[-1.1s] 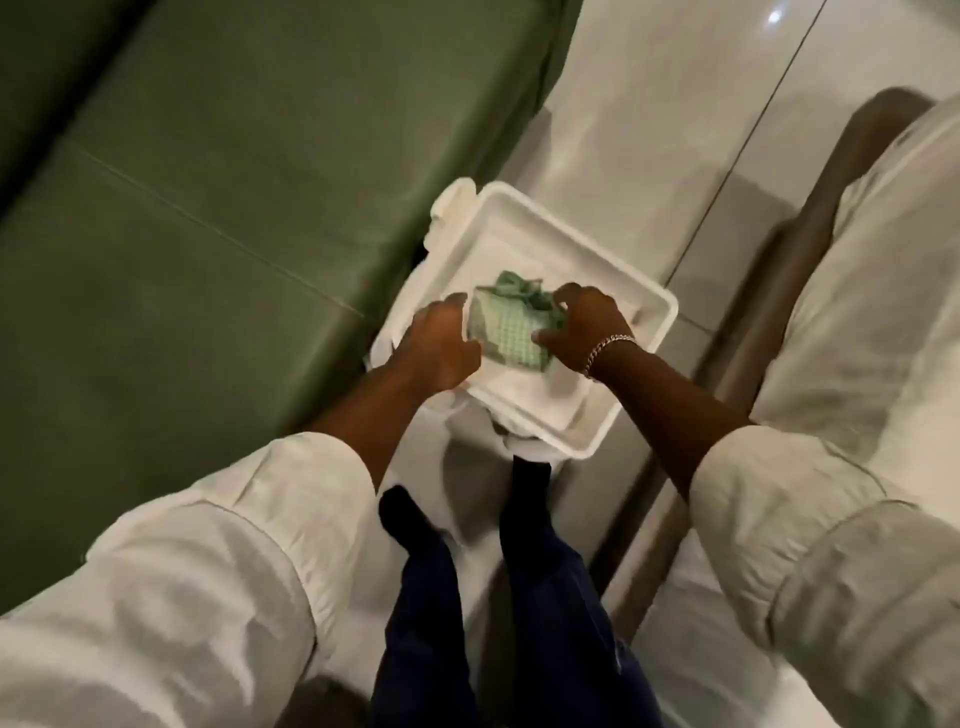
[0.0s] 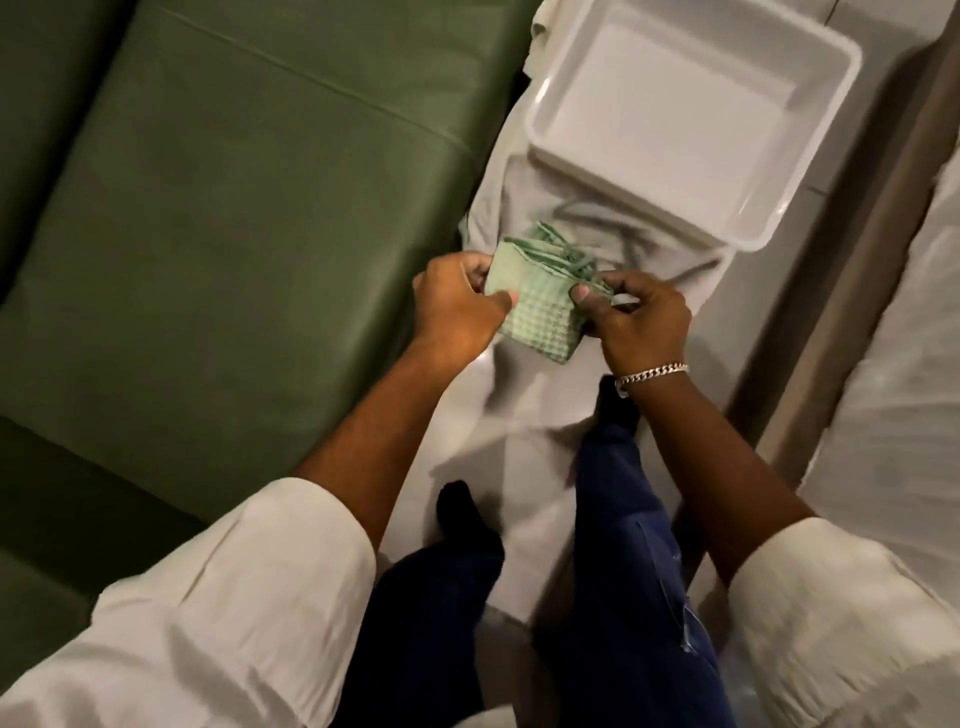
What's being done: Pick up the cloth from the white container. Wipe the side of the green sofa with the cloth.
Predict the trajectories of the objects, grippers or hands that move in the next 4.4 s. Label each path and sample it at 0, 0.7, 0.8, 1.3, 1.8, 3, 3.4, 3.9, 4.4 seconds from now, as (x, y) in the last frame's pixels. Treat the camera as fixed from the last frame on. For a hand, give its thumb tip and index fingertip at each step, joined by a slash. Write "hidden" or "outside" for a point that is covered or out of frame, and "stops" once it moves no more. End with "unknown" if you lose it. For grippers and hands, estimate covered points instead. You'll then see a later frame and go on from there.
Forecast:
green checkered cloth: (543, 291) (411, 382) (400, 386) (403, 374) (404, 383) (405, 382) (414, 363) (432, 308) (437, 292)
left hand: (514, 295)/(510, 284) (421, 387)/(427, 350) (415, 393)/(424, 354) (396, 398)/(406, 350) (401, 394)/(404, 346) (400, 386)/(406, 339) (418, 347)/(424, 303) (430, 347)/(434, 296) (434, 342)/(435, 293)
right hand: (575, 286)/(584, 281) (420, 390)/(423, 384) (413, 392)/(418, 384) (398, 369)/(422, 347) (402, 379)/(424, 361) (404, 378)/(426, 360) (413, 360)/(436, 340) (427, 305)/(456, 285) (435, 287)/(460, 267)

